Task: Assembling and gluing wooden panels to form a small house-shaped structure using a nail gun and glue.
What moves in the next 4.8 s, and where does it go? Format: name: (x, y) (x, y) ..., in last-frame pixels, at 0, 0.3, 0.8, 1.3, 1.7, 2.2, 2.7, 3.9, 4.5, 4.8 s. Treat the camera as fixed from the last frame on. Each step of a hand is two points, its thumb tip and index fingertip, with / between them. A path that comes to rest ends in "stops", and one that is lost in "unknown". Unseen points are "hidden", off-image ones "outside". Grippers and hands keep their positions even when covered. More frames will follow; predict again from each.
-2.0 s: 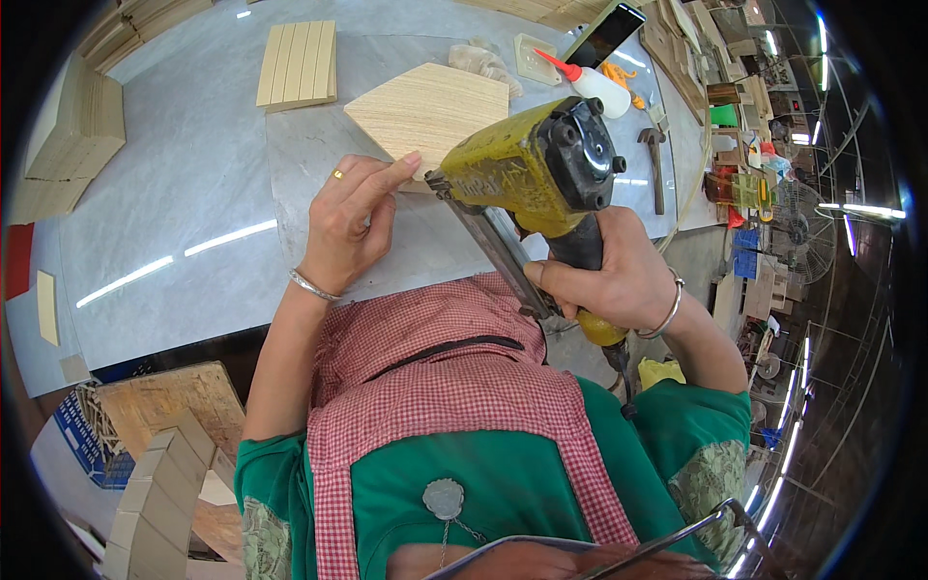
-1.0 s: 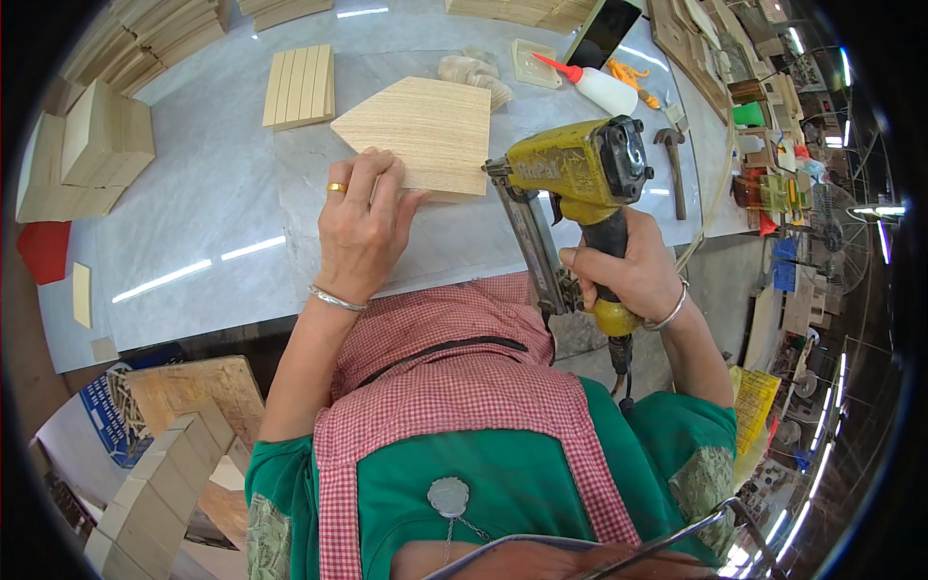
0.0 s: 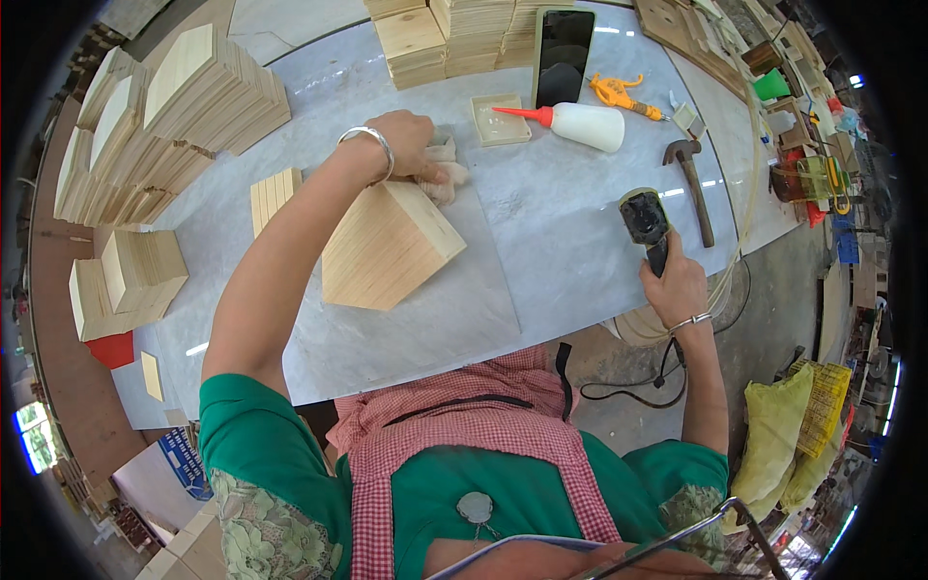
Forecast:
yellow pneumatic nail gun: (650, 236) (631, 216) (619, 224) stops
house-shaped wooden box assembly: (389, 244) (389, 244) (390, 231) (384, 257) (369, 273) (370, 278) (378, 248) stops
left hand: (437, 174)/(403, 159) (408, 156)/(392, 152) (321, 295)/(328, 285) (300, 219)/(311, 207) (351, 213)/(358, 203) (382, 244)/(393, 218) (375, 316)/(370, 296) (381, 309)/(372, 292) stops
right hand: (646, 264)/(664, 226) (627, 243)/(653, 200) (546, 185)/(550, 159) (480, 300)/(465, 274) (452, 325)/(434, 296) (411, 332)/(408, 303) (413, 300)/(420, 286) stops

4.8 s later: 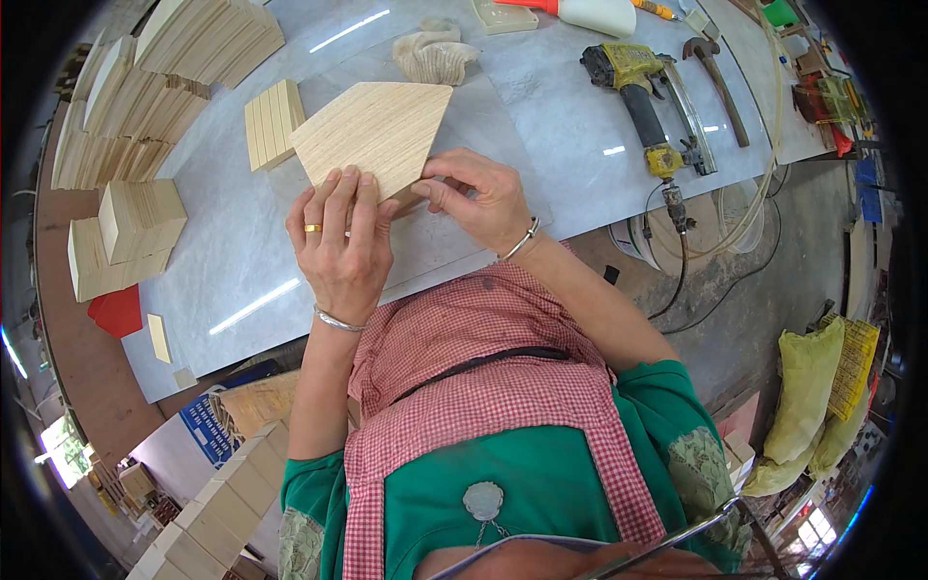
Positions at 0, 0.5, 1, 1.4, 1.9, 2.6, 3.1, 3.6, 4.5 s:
yellow pneumatic nail gun: (647, 104) (647, 104) (639, 91) (648, 93) (523, 177) (499, 176) (435, 206) (406, 214) (674, 124)
house-shaped wooden box assembly: (373, 141) (374, 140) (374, 141) (377, 140) (374, 138) (371, 138) (347, 157) (341, 157) (382, 136)
left hand: (386, 198)/(370, 176) (383, 197)/(372, 177) (385, 196)/(374, 176) (392, 195)/(378, 175) (395, 196)/(381, 173) (399, 198)/(382, 173) (339, 236)/(343, 175) (341, 224)/(342, 171) (382, 196)/(362, 115)
right hand: (422, 188)/(425, 175) (421, 184)/(422, 175) (615, 103)/(635, 68) (650, 127)/(673, 88) (531, 262)/(548, 239) (506, 261)/(527, 239) (453, 296)/(475, 256) (425, 302)/(443, 261) (660, 158)/(670, 134)

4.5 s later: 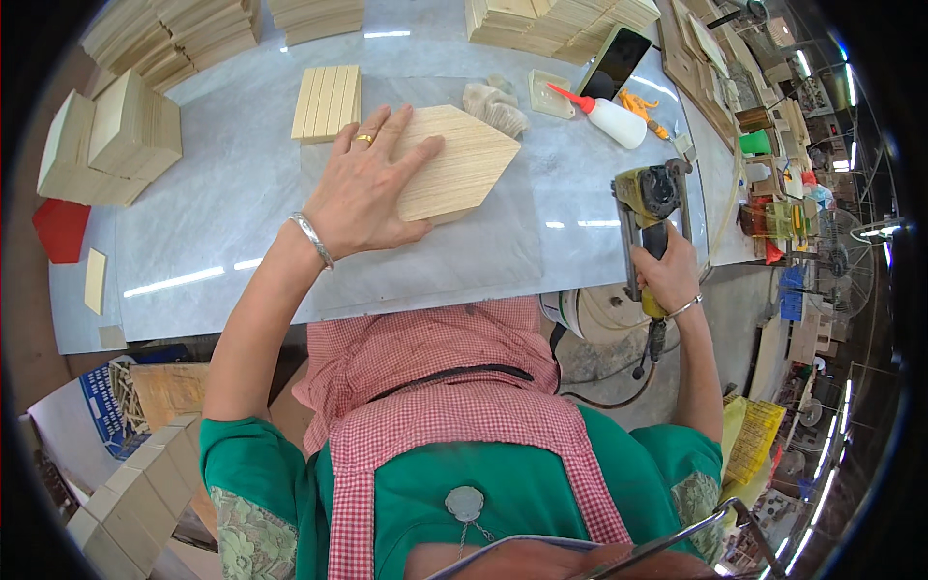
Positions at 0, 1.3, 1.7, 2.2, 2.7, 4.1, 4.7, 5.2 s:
yellow pneumatic nail gun: (650, 226) (610, 180) stops
house-shaped wooden box assembly: (442, 164) (429, 176) (402, 208) (429, 213) (431, 214) (421, 200) stops
white glue bottle with red nozzle: (613, 120) (613, 120) (613, 120) (613, 120) (614, 121) (524, 165) (496, 176) (495, 163)
left hand: (418, 215)/(435, 139) (368, 212)/(383, 183) (354, 229)/(370, 221) (381, 211)/(396, 211) (400, 285)/(372, 187) (385, 262)/(367, 173) stops
right hand: (633, 248)/(642, 231) (410, 218)/(404, 184) (426, 250)/(406, 221) (386, 195)/(399, 194) (614, 111)/(628, 106) (563, 150)/(552, 110) (517, 170)/(525, 112) (512, 158)/(523, 103)

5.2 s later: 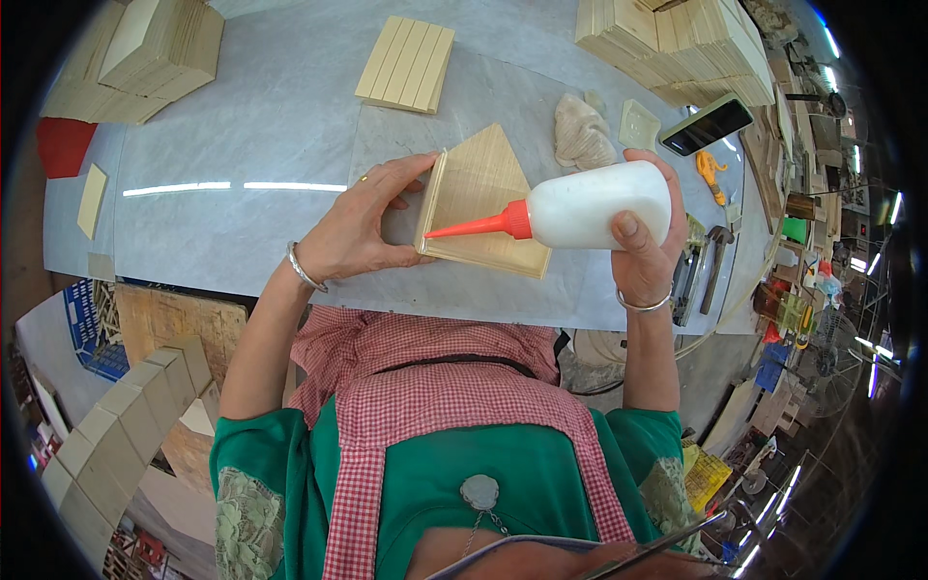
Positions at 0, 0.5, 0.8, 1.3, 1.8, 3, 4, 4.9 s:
house-shaped wooden box assembly: (483, 204) (488, 208) (488, 209) (481, 205) (488, 207) (492, 206) (504, 180) (517, 200)
white glue bottle with red nozzle: (587, 207) (606, 160) (613, 168) (588, 220) (619, 238) (672, 256) (689, 180) (699, 183)
left hand: (428, 264)/(434, 158) (424, 264)/(434, 159) (426, 266)/(435, 161) (426, 263)/(434, 157) (425, 261)/(434, 156) (415, 264)/(420, 157) (426, 235)/(429, 142) unknown
right hand: (616, 221)/(634, 151) (633, 167)/(654, 116) (651, 174)/(657, 124) (615, 235)/(634, 161) (644, 253)/(665, 184) (696, 271)/(713, 218) (729, 182)/(707, 168) (679, 178)/(686, 171)

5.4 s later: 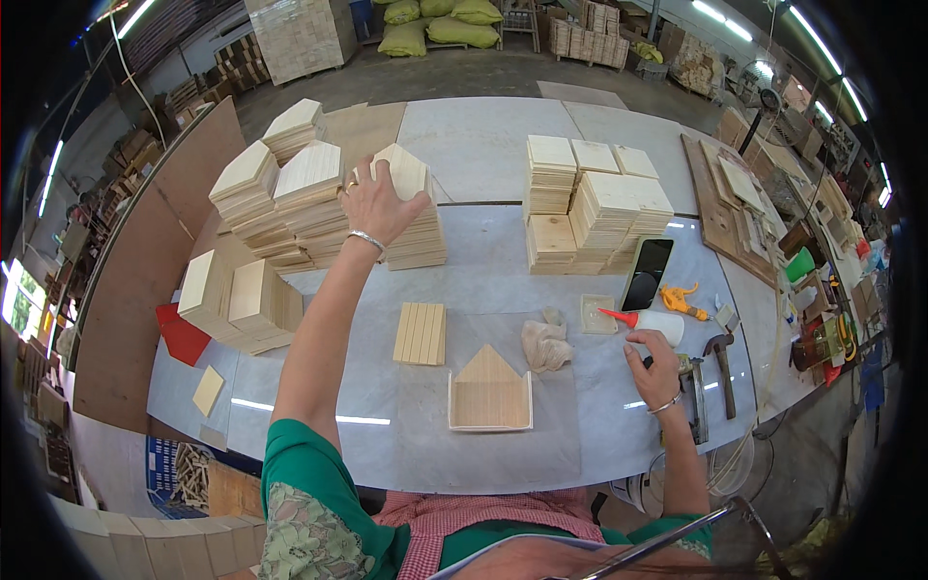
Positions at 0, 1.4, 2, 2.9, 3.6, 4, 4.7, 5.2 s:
pentagonal wooden panel: (400, 170) (478, 318) (488, 359) (490, 370) (545, 415) (548, 418) (489, 335) (490, 374)
left hand: (419, 195)/(383, 167) (393, 338)/(448, 317) (442, 392)/(443, 372) (450, 414)/(441, 384) (466, 445)/(476, 441) (483, 460)/(495, 459) (437, 384)/(428, 354) (451, 421)/(442, 389)
right hand: (629, 348)/(631, 339) (518, 344)/(518, 351) (528, 362)/(524, 372) (533, 359)/(533, 357) (563, 367)/(557, 356) (561, 381)/(559, 361) (543, 337)/(542, 331) (534, 366)/(532, 360)

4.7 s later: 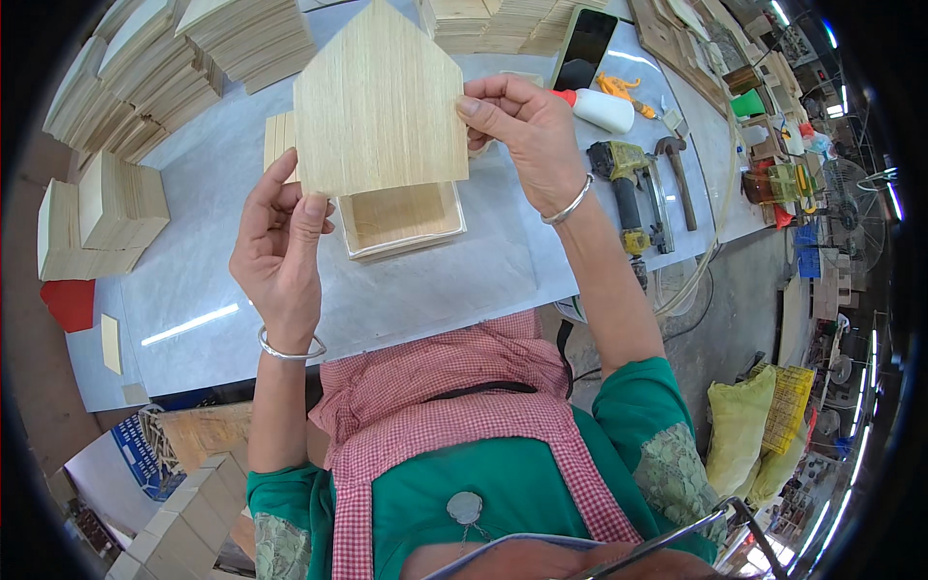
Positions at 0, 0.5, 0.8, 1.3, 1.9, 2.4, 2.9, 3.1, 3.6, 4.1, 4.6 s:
house-shaped wooden box assembly: (402, 217) (402, 217) (402, 217) (402, 231) (403, 249) (410, 220) (412, 220) (411, 220) (405, 222) (406, 220) (413, 219)
pentagonal wooden panel: (380, 109) (393, 172) (393, 180) (397, 190) (397, 190) (392, 168) stops
left hand: (315, 199)/(296, 161) (354, 253)/(331, 211) (355, 256)/(333, 217) (359, 263)/(340, 231) (355, 262)/(341, 237) (355, 238)/(342, 216) (350, 239)/(341, 218) (350, 239)/(342, 219) (351, 238)/(345, 220) (357, 242)/(345, 215) (358, 236)/(350, 213)
right hand: (462, 103)/(459, 100) (454, 152)/(450, 148) (454, 162)/(452, 154) (453, 180)/(455, 169) (470, 247)/(475, 232) (469, 208)/(477, 201) (474, 208)/(477, 200) (475, 206)/(476, 199) (478, 207)/(482, 203) (473, 208)/(475, 196) (465, 208)/(474, 201)

